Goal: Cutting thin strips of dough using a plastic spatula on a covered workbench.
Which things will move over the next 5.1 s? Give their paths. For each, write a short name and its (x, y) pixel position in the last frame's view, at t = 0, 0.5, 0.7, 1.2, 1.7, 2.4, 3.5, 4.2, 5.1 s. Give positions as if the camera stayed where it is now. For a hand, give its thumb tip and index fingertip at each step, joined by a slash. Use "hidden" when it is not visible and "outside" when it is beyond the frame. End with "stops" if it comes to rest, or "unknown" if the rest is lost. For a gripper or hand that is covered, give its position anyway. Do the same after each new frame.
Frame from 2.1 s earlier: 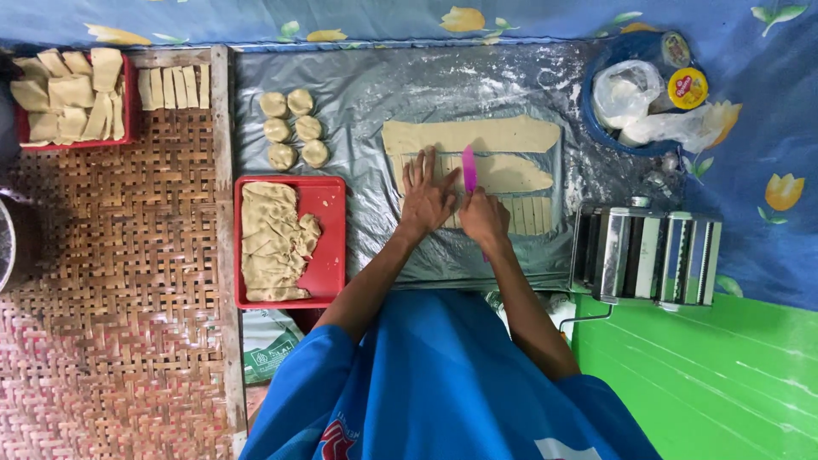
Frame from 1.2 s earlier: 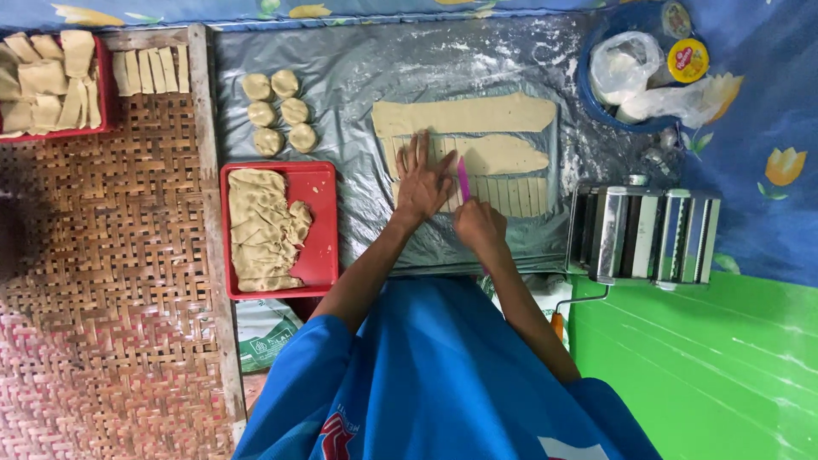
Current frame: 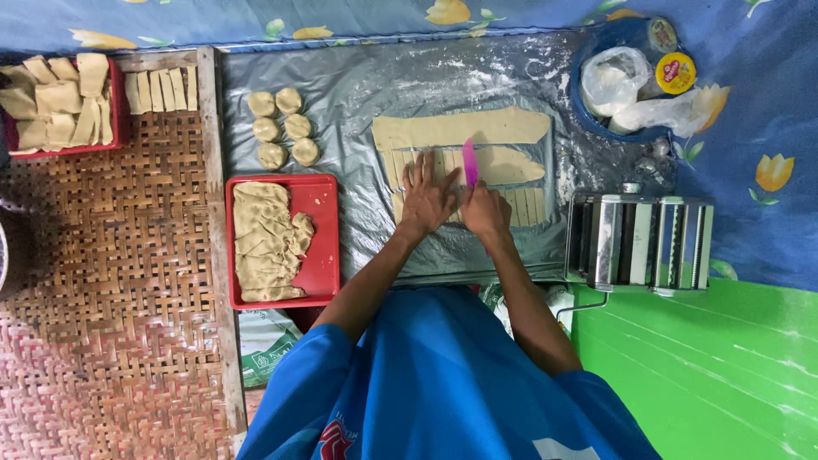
pink plastic spatula: (470, 165) (469, 163) (467, 166) (474, 197) (471, 180) (478, 167) (477, 202) (488, 167) (483, 172)
right hand: (470, 188)/(477, 196) (467, 189)/(476, 196) (465, 193)/(472, 203) (473, 222)/(480, 234) (472, 209)/(473, 215) (476, 191)/(482, 199) (474, 226)/(479, 237) (486, 190)/(490, 199) (479, 202)/(485, 208)

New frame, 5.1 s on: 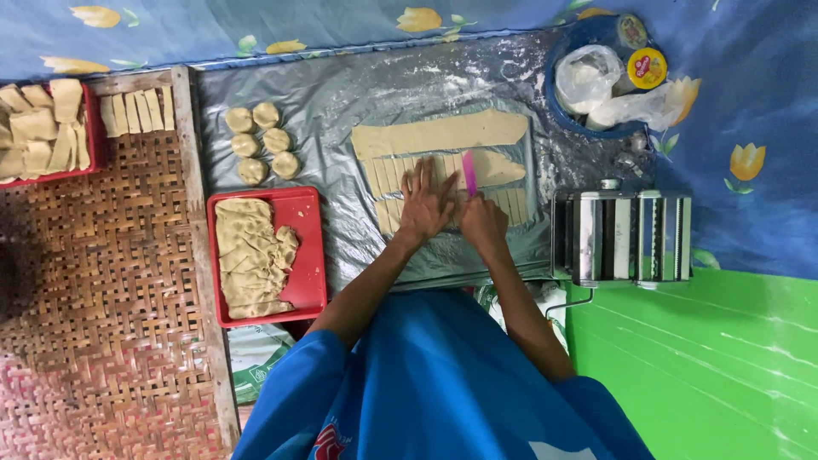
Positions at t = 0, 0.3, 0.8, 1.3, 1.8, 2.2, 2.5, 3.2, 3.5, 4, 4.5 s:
pink plastic spatula: (469, 174) (471, 191) (472, 192) (470, 166) (473, 167) (469, 164) (471, 175) (474, 190) (479, 167) stops
right hand: (467, 203)/(473, 209) (467, 219)/(475, 226) (471, 216)/(476, 227) (469, 191)/(476, 198) (473, 190)/(478, 197) (467, 192)/(476, 196) (467, 202)/(474, 209) (472, 212)/(478, 223) (478, 192)/(484, 200) (479, 188)/(483, 197) (470, 192)/(480, 198)

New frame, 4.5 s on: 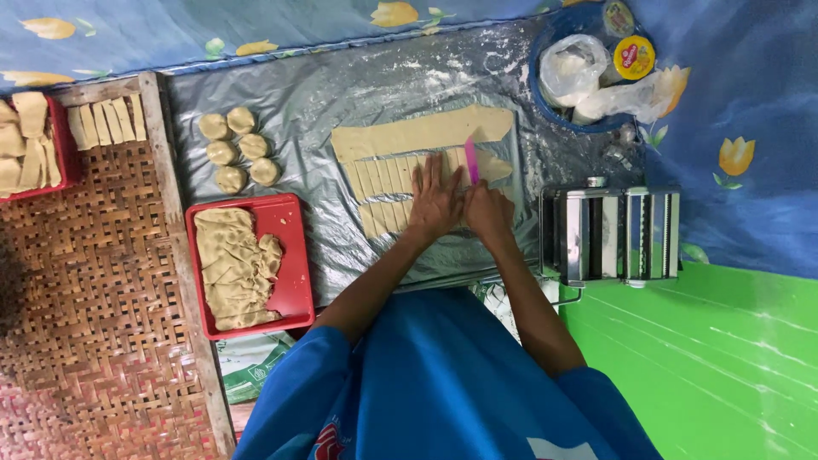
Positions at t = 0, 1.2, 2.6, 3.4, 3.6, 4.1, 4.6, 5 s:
pink plastic spatula: (472, 162) (487, 165) (474, 186) (482, 171) (481, 170) (481, 169) (480, 171) (483, 195)
right hand: (469, 189)/(478, 194) (488, 182)/(490, 198) (469, 214)/(476, 222) (479, 200)/(485, 207) (478, 198)/(486, 204) (478, 196)/(484, 203) (480, 196)/(474, 214) (486, 218)/(486, 229)

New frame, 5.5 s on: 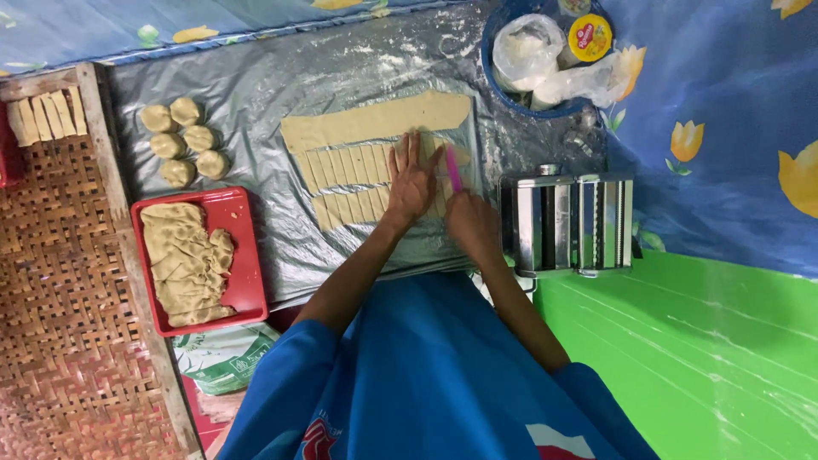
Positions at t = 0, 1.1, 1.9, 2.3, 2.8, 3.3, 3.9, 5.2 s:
pink plastic spatula: (452, 170) (454, 157) (484, 176) (426, 202) (334, 258) (339, 256) (339, 212) (310, 128)
small dough scrap: hidden (465, 150) (465, 163) (374, 157) (222, 258) (224, 239) hidden hidden
left hand: (433, 179)/(442, 150) (431, 167)/(433, 143) (463, 167)/(460, 159) (371, 162)/(373, 150) (236, 254)/(226, 248) (244, 241)/(241, 236) (263, 239)/(250, 221) (303, 140)/(297, 121)
right hand: (455, 194)/(457, 213) (453, 180)/(457, 190) (483, 200)/(480, 222) (431, 230)/(443, 240) (360, 264)/(361, 259) (361, 268)/(364, 258) (354, 240)/(356, 242) (318, 168)/(329, 164)

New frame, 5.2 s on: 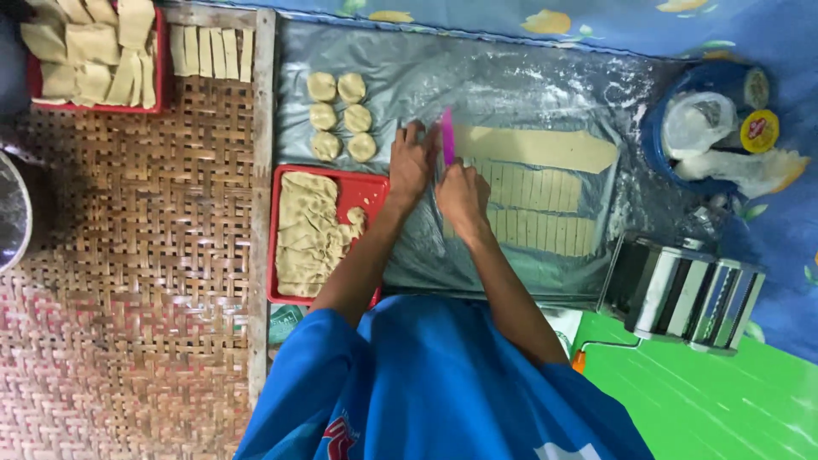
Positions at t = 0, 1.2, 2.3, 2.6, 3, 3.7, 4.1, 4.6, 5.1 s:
pink plastic spatula: (449, 139) (477, 168) (468, 183) (467, 160) (460, 151) (461, 148) (463, 162) (463, 179) (463, 151)
thin dough trimming: hidden (434, 135) (345, 216) hidden hidden hidden hidden hidden hidden
left hand: (436, 148)/(436, 129) (432, 148)/(432, 137) (347, 223)/(348, 218) (358, 223)/(356, 226) (425, 202)/(421, 192) (445, 162)/(453, 135) stops
right hand: (442, 179)/(452, 177) (473, 203)/(468, 207) (471, 212)/(472, 207) (464, 190)/(465, 181) (461, 180)/(463, 171) (462, 180)/(463, 178) (464, 196)/(468, 194) (467, 210)/(470, 207) (464, 184)/(466, 183)

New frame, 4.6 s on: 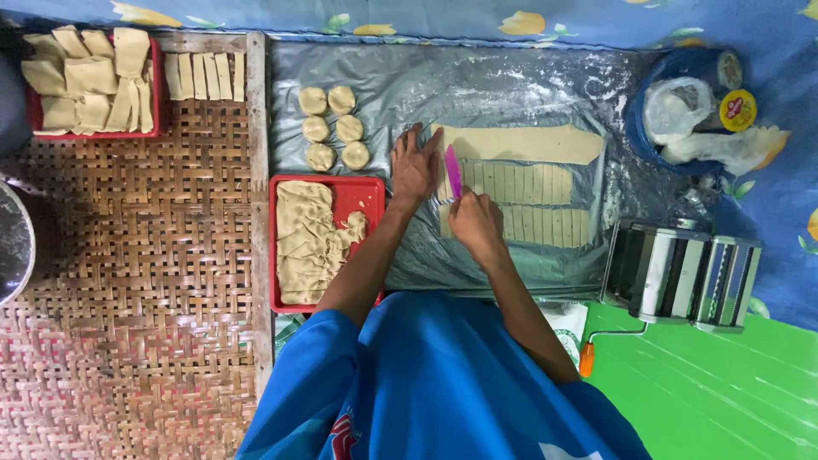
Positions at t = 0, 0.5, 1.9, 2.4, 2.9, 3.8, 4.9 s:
pink plastic spatula: (452, 172) (451, 145) (456, 145) (459, 169) (460, 163) (464, 148) (464, 167)
left hand: (434, 157)/(441, 131) (430, 156)/(440, 128) (446, 168)/(449, 133) (449, 168)/(450, 132) (448, 167)/(447, 130) (454, 175)/(454, 135) (457, 175)/(455, 137)
right hand: (458, 201)/(461, 200) (453, 177)/(456, 177) (456, 175)/(459, 176) (460, 199)/(464, 195) (459, 193)/(462, 191) (465, 175)/(465, 168) (459, 201)/(465, 194)

